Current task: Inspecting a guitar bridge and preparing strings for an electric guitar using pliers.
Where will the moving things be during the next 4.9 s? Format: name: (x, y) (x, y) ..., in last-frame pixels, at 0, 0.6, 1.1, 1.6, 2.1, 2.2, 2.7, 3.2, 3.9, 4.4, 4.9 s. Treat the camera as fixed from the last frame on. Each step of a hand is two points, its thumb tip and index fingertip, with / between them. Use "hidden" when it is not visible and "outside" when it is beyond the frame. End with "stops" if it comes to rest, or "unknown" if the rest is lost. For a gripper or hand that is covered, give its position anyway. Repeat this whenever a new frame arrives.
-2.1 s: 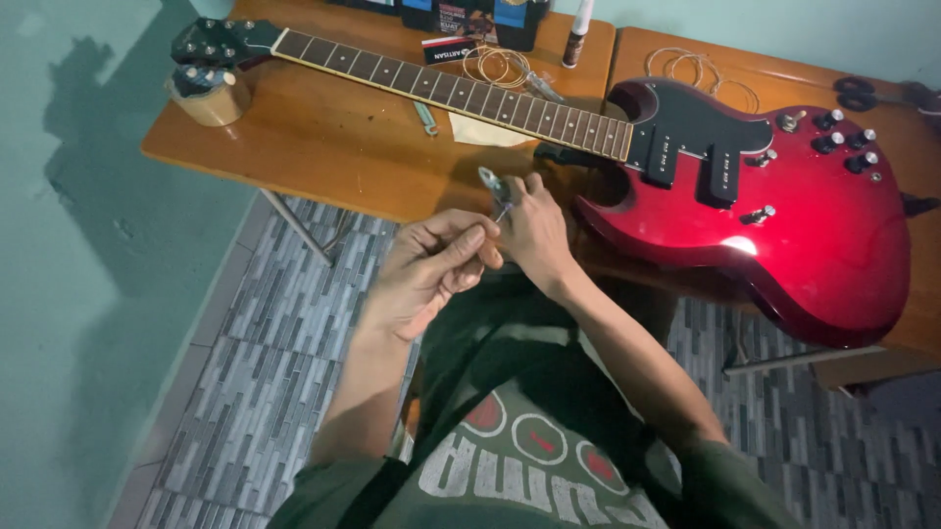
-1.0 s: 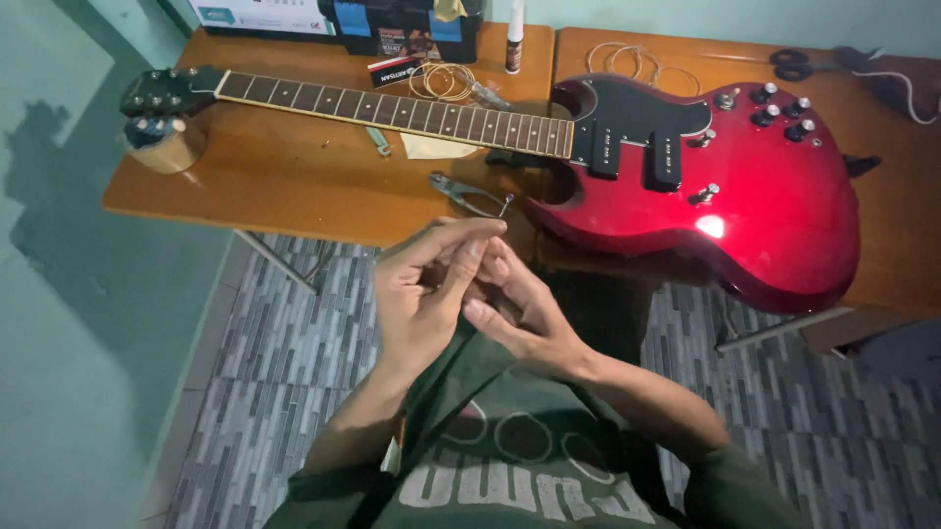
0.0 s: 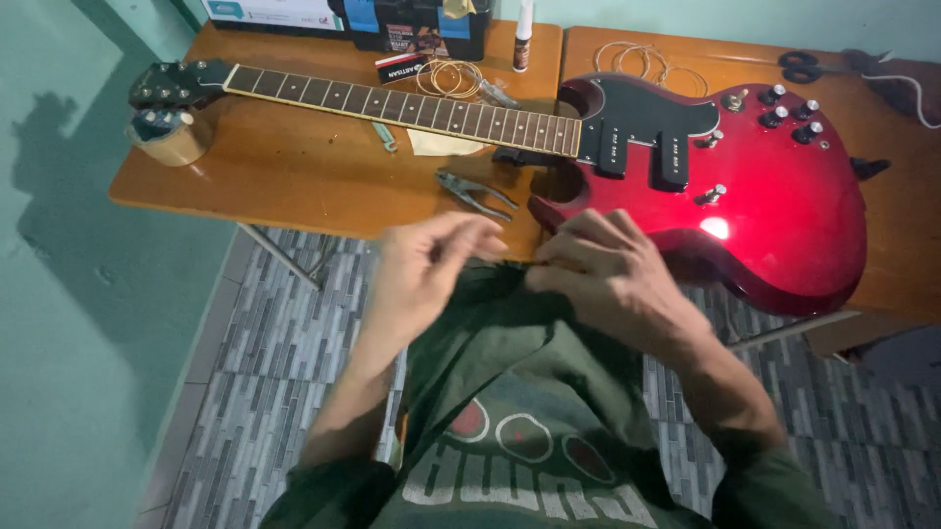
thin steel guitar string: (518, 253) (542, 248) (525, 238) (517, 238) (512, 231) (512, 232) (515, 234) (520, 227) (532, 231) (507, 213) (493, 184)
left hand: (476, 227)/(497, 234) (513, 243)/(538, 249) (500, 235)/(518, 260) (497, 232)/(506, 265) (501, 237)/(503, 270) (500, 239)/(501, 273) (488, 231)/(510, 249) (505, 235)/(526, 258) (513, 243)/(537, 253) (479, 205)/(507, 217) (453, 146)/(491, 157)
right hand: (546, 263)/(543, 270) (560, 214)/(557, 206) (541, 215)/(533, 184) (534, 230)/(524, 249) (549, 200)/(517, 212) (554, 195)/(524, 212) (548, 224)/(540, 182) (543, 222)/(529, 208) (554, 204)/(542, 216) (548, 241)/(536, 172) (530, 294)/(517, 292)

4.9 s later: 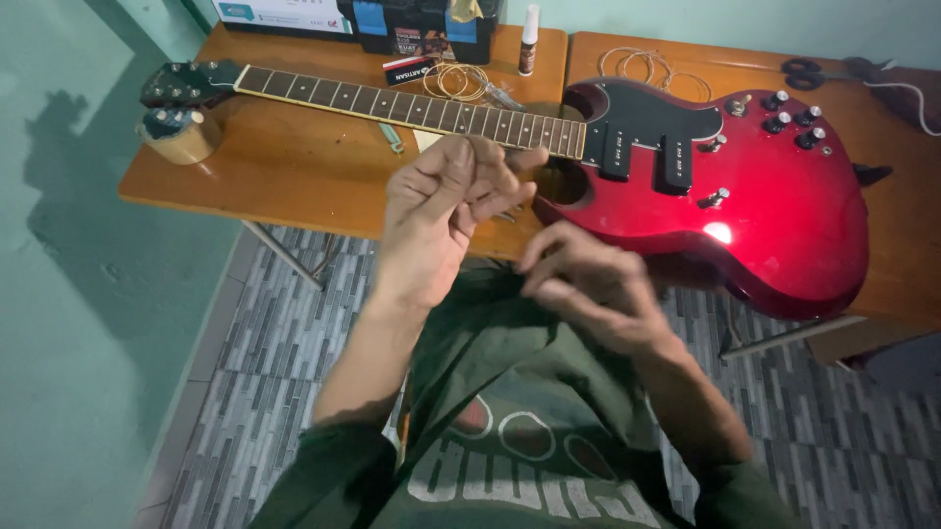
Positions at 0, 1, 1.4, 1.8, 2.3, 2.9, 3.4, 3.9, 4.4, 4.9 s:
thin steel guitar string: (500, 184) (554, 187) (562, 187) (549, 194) (523, 166) (521, 206) (528, 217) (551, 200) (550, 217) (555, 211)
left hand: (462, 146)/(499, 157) (518, 177)/(546, 176) (514, 185)/(539, 179) (507, 178)/(530, 168) (290, 98)/(303, 95) (452, 153)/(466, 163) (500, 185)/(504, 187) (530, 215)/(548, 221) (530, 212)/(547, 217) (526, 211)/(548, 207)
right hand: (536, 292)/(522, 290) (580, 223)/(561, 229) (584, 226)/(561, 228) (582, 228)/(563, 245) (772, 245)/(755, 253) (607, 269)/(596, 282) (573, 281)/(557, 290) (575, 246)/(571, 178) (577, 268)/(544, 235) (585, 270)/(553, 219)

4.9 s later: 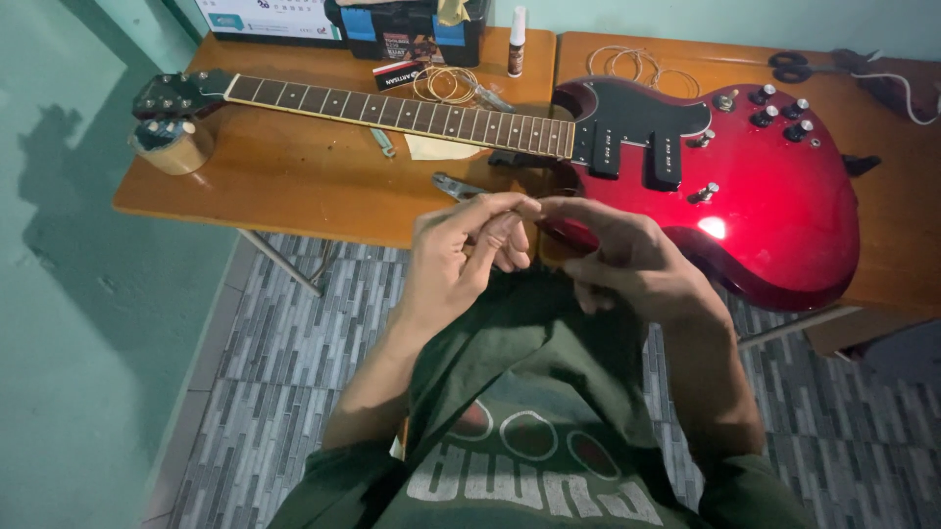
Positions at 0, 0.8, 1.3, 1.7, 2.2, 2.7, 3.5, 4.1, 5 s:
thin steel guitar string: (541, 213) (515, 185) (506, 186) (529, 210) (535, 216) (542, 199) (538, 208) (539, 207) (512, 193)
left hand: (511, 214)/(533, 210) (455, 188)/(469, 175) (446, 181)/(464, 162) (509, 216)/(522, 204) (516, 229)/(518, 187) (481, 205)/(502, 215) (508, 209)/(522, 219) (522, 234)/(537, 228) (466, 191)/(479, 177)
right hand: (573, 270)/(540, 221) (894, 162)/(897, 123) (678, 235)/(685, 242) (550, 250)/(546, 225) (560, 240)/(551, 229) (680, 175)/(679, 143) (567, 255)/(570, 228) (573, 228)/(564, 214) (686, 234)/(685, 225)

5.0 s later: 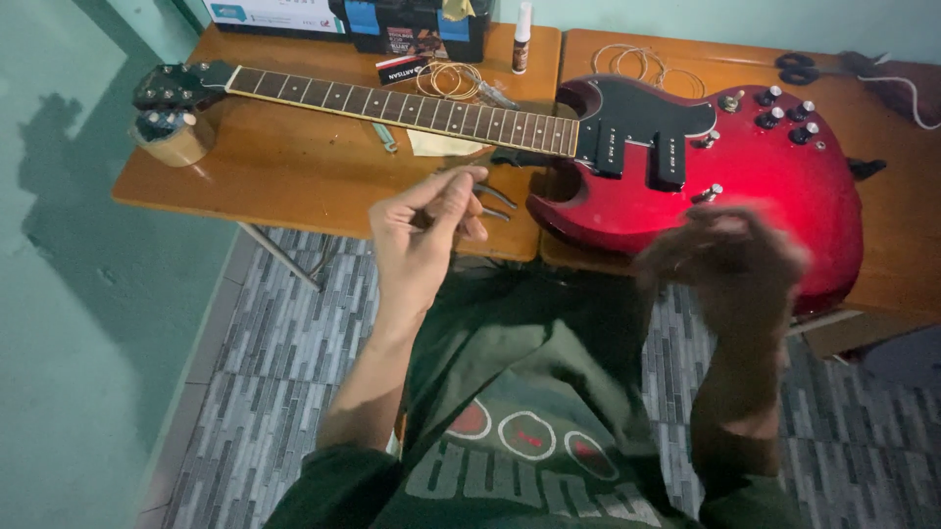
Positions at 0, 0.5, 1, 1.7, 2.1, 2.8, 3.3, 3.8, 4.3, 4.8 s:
thin steel guitar string: (515, 191) (538, 213) (534, 191) (499, 183) (541, 195) (563, 219) (547, 209) (567, 235) (531, 210) (520, 222)
left hand: (468, 188)/(482, 174) (521, 219)/(533, 211) (509, 203)/(510, 174) (452, 168)/(455, 178) (522, 203)/(521, 200) (549, 227)/(555, 216) (516, 213)/(510, 177) (541, 235)/(550, 222) (493, 212)/(510, 211) (502, 201)/(509, 197)
right hand: (689, 235)/(689, 226) (556, 243)/(566, 211) (570, 221)/(549, 187) (795, 192)/(795, 204) (560, 250)/(552, 243) (551, 257)/(544, 248) (579, 233)/(572, 207) (590, 223)/(581, 197) (756, 139)/(749, 123) (662, 202)/(652, 223)

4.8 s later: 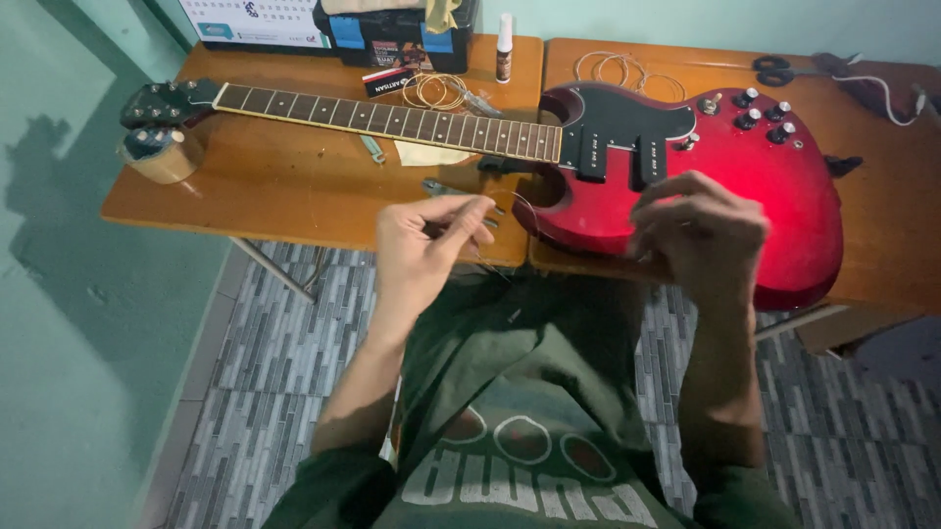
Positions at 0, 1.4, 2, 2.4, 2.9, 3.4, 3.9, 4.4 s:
thin steel guitar string: (506, 228) (509, 227) (538, 233) (531, 220) (542, 227) (539, 225) (520, 209) (534, 213)
left hand: (487, 208)/(494, 203) (478, 203)/(494, 203) (528, 230)/(537, 231) (488, 231)/(506, 162) (537, 239)/(520, 171) (529, 233)/(535, 232) (491, 206)/(506, 202) (516, 219)/(516, 215)
right hand: (645, 204)/(635, 225) (777, 154)/(800, 135) (544, 248)/(540, 236) (567, 222)/(555, 210) (572, 242)/(563, 243) (584, 229)/(569, 228) (764, 139)/(779, 116) (567, 237)/(556, 232)

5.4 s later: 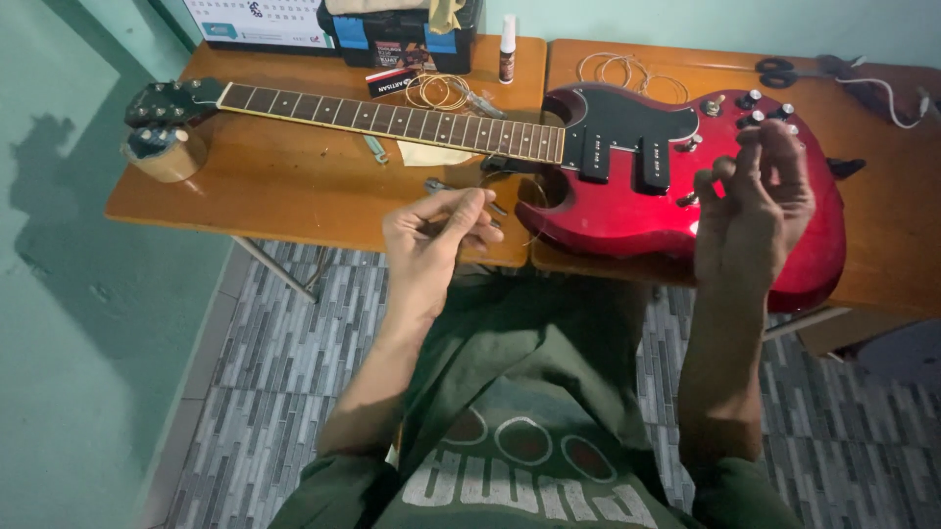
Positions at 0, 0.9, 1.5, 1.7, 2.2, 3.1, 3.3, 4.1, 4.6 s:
thin steel guitar string: (515, 209) (534, 234) (536, 211) (521, 197) (532, 205) (543, 223) (530, 199) (525, 197) (537, 197)
left hand: (480, 202)/(491, 197) (528, 234)/(531, 231) (514, 216)/(521, 213) (480, 200)/(495, 203) (500, 207)/(510, 210) (523, 218)/(529, 227) (479, 190)/(494, 193) (528, 234)/(546, 221) (549, 237)/(555, 232)
right hand: (739, 151)/(770, 125) (553, 258)/(558, 217) (568, 236)/(558, 223) (620, 177)/(614, 148) (577, 227)/(569, 240) (591, 215)/(592, 224) (670, 231)/(651, 250) (580, 221)/(549, 203) (581, 229)/(579, 188)

